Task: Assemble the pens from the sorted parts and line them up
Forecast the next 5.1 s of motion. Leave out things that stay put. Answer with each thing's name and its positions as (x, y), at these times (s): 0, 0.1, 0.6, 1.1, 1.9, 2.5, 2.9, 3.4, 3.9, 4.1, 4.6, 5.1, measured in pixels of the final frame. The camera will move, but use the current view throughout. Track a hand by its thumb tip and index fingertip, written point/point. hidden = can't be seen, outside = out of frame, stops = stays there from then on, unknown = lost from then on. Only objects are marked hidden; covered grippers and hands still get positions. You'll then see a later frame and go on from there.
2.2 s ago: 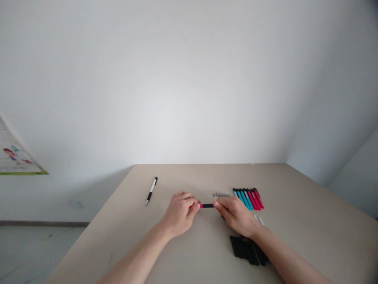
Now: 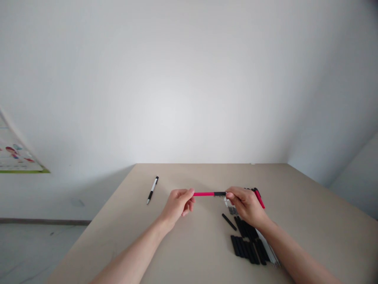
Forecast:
pink pen with black grip: (207, 194) (208, 195) (209, 196) (208, 197) (205, 198) (194, 211) (198, 209) (199, 211) (199, 211) (199, 209) (154, 182) (147, 182)
left hand: (194, 188)/(194, 204) (195, 190)/(194, 202) (195, 191)/(195, 201) (197, 197)/(198, 198) (197, 195)/(198, 197) (191, 186)/(189, 184) (194, 188)/(192, 182) (205, 197)/(199, 182) (205, 197)/(199, 181) (205, 197)/(198, 182) (159, 176)/(160, 178) (145, 186)/(148, 182)
right hand: (228, 193)/(232, 204) (227, 193)/(234, 207) (226, 191)/(231, 204) (226, 191)/(238, 206) (223, 195)/(234, 209) (211, 210)/(219, 226) (203, 227)/(212, 237) (201, 230)/(215, 237) (201, 230)/(214, 238) (202, 228)/(214, 238) (205, 217)/(211, 228) (207, 215)/(215, 227)

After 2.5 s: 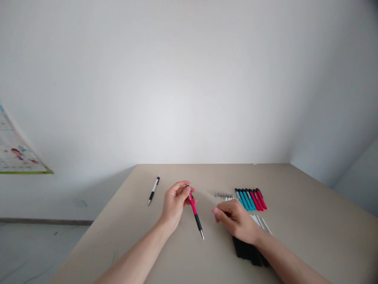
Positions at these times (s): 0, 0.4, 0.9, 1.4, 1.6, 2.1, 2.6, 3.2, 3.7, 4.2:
pink pen with black grip: (195, 211) (198, 210) (200, 212) (200, 212) (200, 210) (155, 182) (148, 183) (153, 183) stops
left hand: (192, 187)/(190, 184) (195, 188)/(192, 183) (205, 198)/(200, 183) (206, 198)/(199, 182) (206, 197)/(199, 183) (160, 177)/(161, 178) (146, 187)/(149, 182) (151, 185)/(154, 185) (152, 184)/(155, 184) (154, 185)/(155, 185)
right hand: (212, 210)/(221, 227) (204, 228)/(213, 238) (202, 231)/(216, 238) (202, 231)/(215, 239) (202, 229)/(215, 239) (206, 218)/(212, 229) (208, 216)/(216, 228) (208, 216)/(219, 230) (208, 216)/(217, 230) (216, 202)/(223, 216)

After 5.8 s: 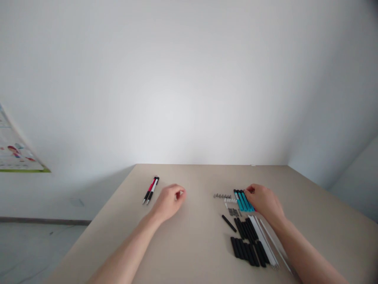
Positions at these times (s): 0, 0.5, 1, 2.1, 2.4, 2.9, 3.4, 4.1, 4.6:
pink pen barrel with black clip: hidden (260, 201) (223, 193) (203, 207) (207, 206) (205, 214) (206, 213) (212, 224) (226, 262)
white ink refill: (265, 230) (265, 230) hidden (269, 238) (235, 209) (218, 208) hidden hidden (214, 217)
black rubber grip sleeve: (234, 247) (234, 247) (234, 247) (234, 247) (234, 247) (234, 247) (234, 247) (220, 248) (231, 272)
left hand: (182, 192)/(184, 193) (194, 211)/(195, 209) (202, 214)/(207, 190) (195, 210)/(197, 217) (198, 210)/(200, 217) (197, 208)/(203, 211) (197, 207)/(203, 210) (204, 222)/(208, 226) (216, 261)/(219, 263)
right hand: (249, 191)/(248, 194) (257, 194)/(262, 201) (225, 192)/(226, 196) (259, 216)/(266, 221) (234, 202)/(236, 206) (224, 206)/(221, 209) (219, 217)/(210, 217) (218, 210)/(212, 208) (223, 195)/(221, 199)

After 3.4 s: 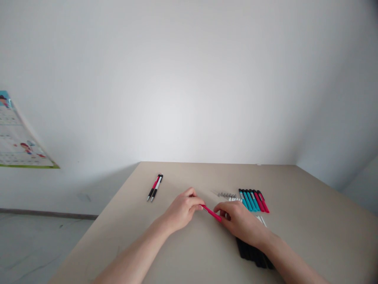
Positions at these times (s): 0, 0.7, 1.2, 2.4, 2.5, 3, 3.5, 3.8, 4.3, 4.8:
pink pen barrel with black clip: (211, 212) (216, 223) (231, 262) (246, 279) (247, 280) (255, 273) (244, 249) (211, 197) (207, 197) (208, 196)
white ink refill: hidden hidden (220, 217) (220, 217) (220, 217) (220, 217) (220, 217) (220, 217) (220, 219) (221, 227)
black rubber grip sleeve: (240, 248) (224, 248) (236, 273) hidden hidden hidden (237, 245) stops
left hand: (201, 205)/(207, 208) (208, 221)/(212, 225) (221, 261)/(224, 263) outside outside/(242, 283) (244, 270)/(249, 269) (231, 244)/(235, 247) (205, 206)/(209, 210) (203, 202)/(208, 202) (203, 198)/(207, 198)
right hand: (224, 216)/(215, 216) (222, 209)/(216, 207) (228, 194)/(225, 198) (240, 188)/(240, 196) (242, 188)/(241, 195) (244, 188)/(243, 196) (243, 195)/(244, 201) (240, 196)/(238, 200) (224, 223)/(215, 228) (222, 220)/(217, 225)

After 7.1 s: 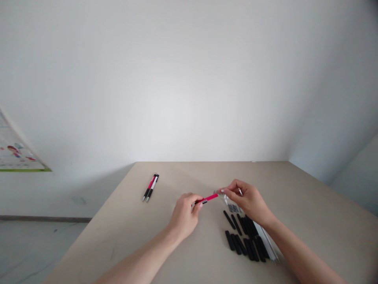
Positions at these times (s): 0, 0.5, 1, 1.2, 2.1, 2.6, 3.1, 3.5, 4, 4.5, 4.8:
pink pen barrel with black clip: (207, 199) (208, 200) (210, 202) (211, 204) (210, 202) (212, 204) (213, 207) (208, 208) (202, 204) (200, 206) (199, 208)
white ink refill: (240, 190) (235, 194) (235, 196) (236, 196) (251, 190) (243, 192) (232, 198) (221, 204) (213, 200) stops
left hand: (200, 204)/(205, 202) (201, 204)/(207, 204) (202, 206)/(208, 206) (205, 209)/(210, 210) (205, 209)/(208, 210) (205, 210)/(209, 212) (207, 212)/(211, 213) (208, 211)/(213, 217) (208, 204)/(206, 213) (206, 204)/(204, 216) (206, 205)/(203, 217)
right hand: (223, 188)/(227, 195) (220, 194)/(220, 198) (220, 197)/(221, 200) (220, 196)/(220, 199) (264, 174)/(240, 190) (246, 176)/(236, 196) (229, 186)/(216, 200) (226, 202)/(212, 199) (233, 189)/(230, 189) (236, 191)/(234, 194) (234, 205)/(230, 204)

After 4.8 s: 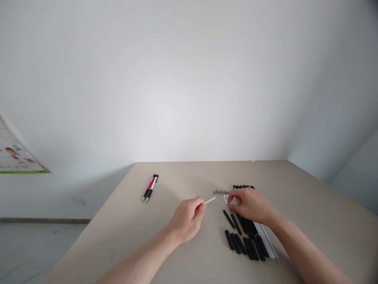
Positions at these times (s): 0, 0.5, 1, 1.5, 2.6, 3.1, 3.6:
small metal spring: (230, 207) (230, 207) (222, 199) (222, 200) (216, 203) stops
right hand: (233, 204)/(230, 204) (233, 207)/(231, 206) (223, 197)/(226, 201) (224, 196)/(227, 201) (231, 189)/(230, 190) (231, 190)/(231, 194) (223, 192)/(223, 197)

